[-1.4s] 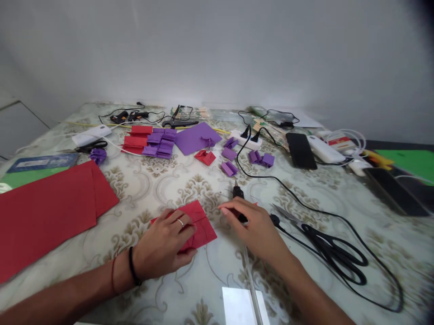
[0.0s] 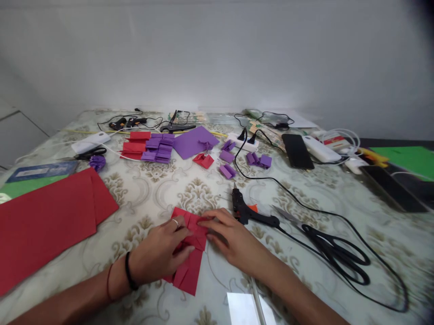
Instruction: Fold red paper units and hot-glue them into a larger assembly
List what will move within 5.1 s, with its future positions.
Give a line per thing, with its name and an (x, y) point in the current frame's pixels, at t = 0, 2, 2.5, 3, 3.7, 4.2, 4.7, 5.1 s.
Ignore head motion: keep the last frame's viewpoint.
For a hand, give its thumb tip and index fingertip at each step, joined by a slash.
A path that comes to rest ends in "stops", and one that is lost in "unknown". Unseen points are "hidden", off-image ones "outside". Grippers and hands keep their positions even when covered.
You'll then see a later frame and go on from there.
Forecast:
small red folded paper square: (195, 227) (186, 214) (169, 195) stops
left hand: (187, 246)/(194, 238) (186, 215)/(190, 214) (173, 218)/(181, 202) (191, 248)/(195, 240) (188, 248)/(195, 240) (187, 249)/(197, 233) (188, 250)/(198, 235) (187, 250)/(197, 238)

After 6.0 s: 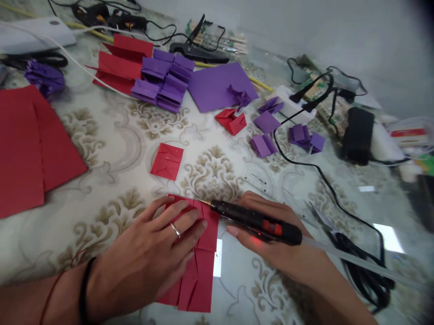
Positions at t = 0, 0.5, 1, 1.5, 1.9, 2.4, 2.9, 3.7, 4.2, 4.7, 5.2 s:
black hot glue gun with orange trigger: (258, 223) (256, 228) (259, 230) (269, 230) (277, 232) (284, 232) (286, 235) (287, 251) (288, 262) (289, 260) (261, 234)
left hand: (193, 247)/(205, 226) (193, 247)/(206, 226) (190, 244)/(205, 225) (186, 241)/(206, 227) (187, 243)/(207, 227) (187, 242)/(207, 227) (186, 241)/(206, 228) (187, 243)/(206, 227) (189, 241)/(207, 229) (188, 243)/(197, 241) (190, 243)/(194, 240)
right hand: (227, 221)/(241, 232) (229, 219)/(244, 235) (233, 221)/(247, 237) (242, 223)/(261, 239) (253, 225)/(267, 238) (258, 229)/(258, 223) (259, 234)/(264, 234) (263, 250)/(287, 262) (260, 263)/(287, 270) (258, 259)/(270, 269) (232, 227)/(248, 244)

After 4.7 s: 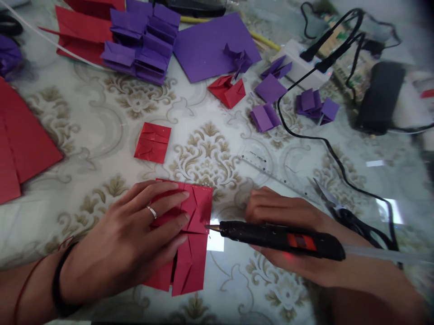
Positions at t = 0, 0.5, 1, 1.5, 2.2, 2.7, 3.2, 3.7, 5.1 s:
black hot glue gun with orange trigger: (283, 239) (253, 215) (249, 213) (251, 216) (255, 236) (254, 246) (266, 249) (280, 246) (254, 212)
right hand: (250, 239)/(262, 249) (223, 209)/(239, 225) (221, 206)/(243, 224) (224, 211)/(243, 226) (228, 234)/(242, 241) (228, 240)/(251, 250) (236, 241)/(262, 251) (248, 244)/(276, 252) (222, 207)/(241, 223)

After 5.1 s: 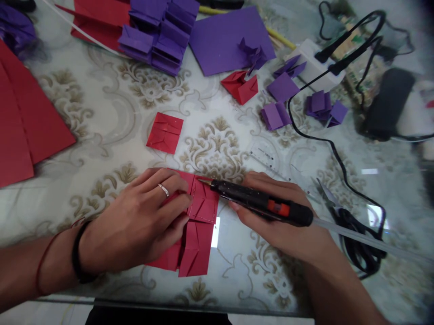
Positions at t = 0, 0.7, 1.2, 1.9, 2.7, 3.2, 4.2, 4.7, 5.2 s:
black hot glue gun with orange trigger: (263, 203) (272, 209) (284, 220) (291, 233) (264, 245) (273, 238) (292, 210) stops
right hand: (231, 198)/(250, 213) (242, 207)/(261, 220) (252, 220)/(279, 232) (260, 237)/(286, 242) (237, 243)/(258, 248) (241, 233)/(264, 239) (259, 207)/(275, 218) (261, 206)/(269, 214) (264, 207)/(282, 220)

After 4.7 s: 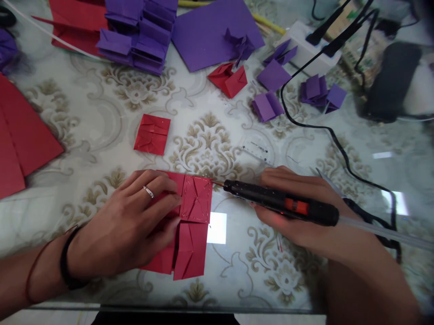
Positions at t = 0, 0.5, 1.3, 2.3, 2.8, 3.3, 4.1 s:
small red folded paper square: (152, 135) (152, 135) (152, 135) (148, 136) (188, 93) (207, 129) (233, 176)
black hot glue gun with orange trigger: (281, 202) (279, 204) (318, 167) (294, 173) stops
left hand: (174, 211)/(182, 211) (174, 211)/(181, 210) (173, 211)/(177, 209) (173, 214)/(174, 208) (171, 214)/(173, 210) (171, 211)/(176, 207) (171, 211)/(176, 207)
right hand: (254, 202)/(262, 211) (257, 203)/(275, 216) (289, 180)/(303, 178) (146, 152)/(141, 133) (187, 90)/(188, 101) unknown

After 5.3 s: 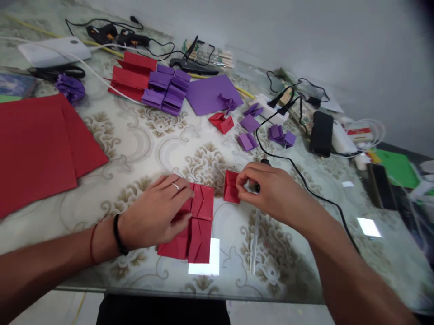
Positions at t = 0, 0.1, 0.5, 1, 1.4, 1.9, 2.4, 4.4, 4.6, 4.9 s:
small red folded paper square: (233, 187) (233, 188) (205, 205) (203, 202) (202, 202) (203, 201) (206, 199) stops
left hand: (188, 210)/(192, 203) (189, 210)/(193, 199) (187, 210)/(194, 195) (186, 210)/(195, 194) (185, 210)/(196, 199) (191, 210)/(197, 203) (191, 209)/(202, 201) (188, 207)/(201, 203) (192, 206)/(202, 201) (191, 202)/(203, 200)
right hand: (240, 186)/(240, 190) (242, 186)/(242, 192) (214, 199)/(216, 209) (212, 194)/(214, 202) (209, 196)/(210, 199) (212, 213)/(210, 206) (216, 216)/(209, 208) (220, 208)/(211, 200) (219, 211)/(211, 201) (219, 216)/(210, 203)

